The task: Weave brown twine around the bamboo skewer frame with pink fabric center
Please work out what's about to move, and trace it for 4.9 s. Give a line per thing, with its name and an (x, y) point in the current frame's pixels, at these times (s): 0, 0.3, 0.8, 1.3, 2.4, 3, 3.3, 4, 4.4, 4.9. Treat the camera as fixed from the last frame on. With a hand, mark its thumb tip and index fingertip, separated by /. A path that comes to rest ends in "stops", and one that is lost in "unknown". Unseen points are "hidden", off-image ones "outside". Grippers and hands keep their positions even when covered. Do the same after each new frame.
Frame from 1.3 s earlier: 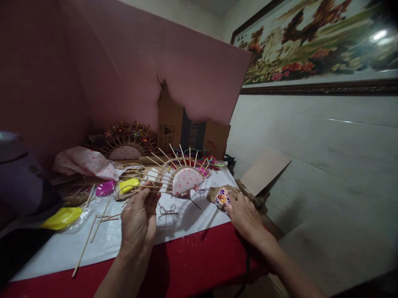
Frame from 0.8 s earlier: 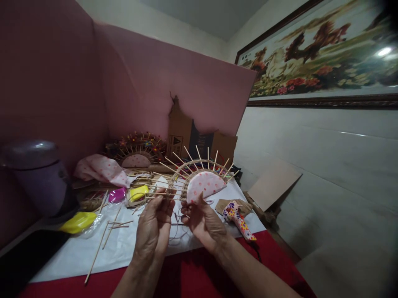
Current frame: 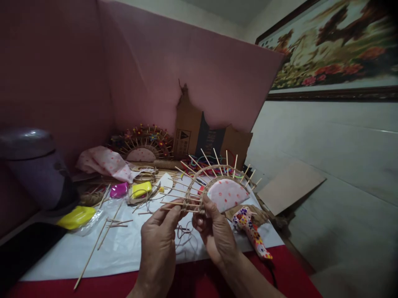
bamboo skewer frame with pink fabric center: (220, 186) (224, 185) (227, 187) (225, 187) (240, 193) (234, 192) stops
left hand: (181, 205)/(183, 202) (183, 206)/(185, 202) (182, 204)/(182, 202) (183, 205)/(183, 205) (189, 207)/(188, 206) (190, 208)/(189, 204) (188, 208)/(188, 205) (186, 209)/(187, 205) (190, 209)/(189, 205) (183, 206)/(189, 204)
right hand: (205, 198)/(205, 201) (207, 199)/(209, 203) (206, 200)/(207, 206) (207, 201)/(202, 201) (200, 210)/(203, 213) (200, 210)/(197, 212) (200, 210)/(198, 211) (200, 210)/(196, 209) (200, 212)/(196, 209) (202, 212)/(198, 212)

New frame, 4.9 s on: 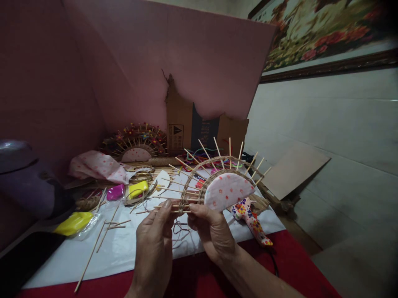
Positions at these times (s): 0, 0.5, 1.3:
bamboo skewer frame with pink fabric center: (223, 182) (220, 181) (213, 181)
right hand: (193, 208)/(189, 208) (196, 202)/(193, 202) (195, 208)/(195, 217)

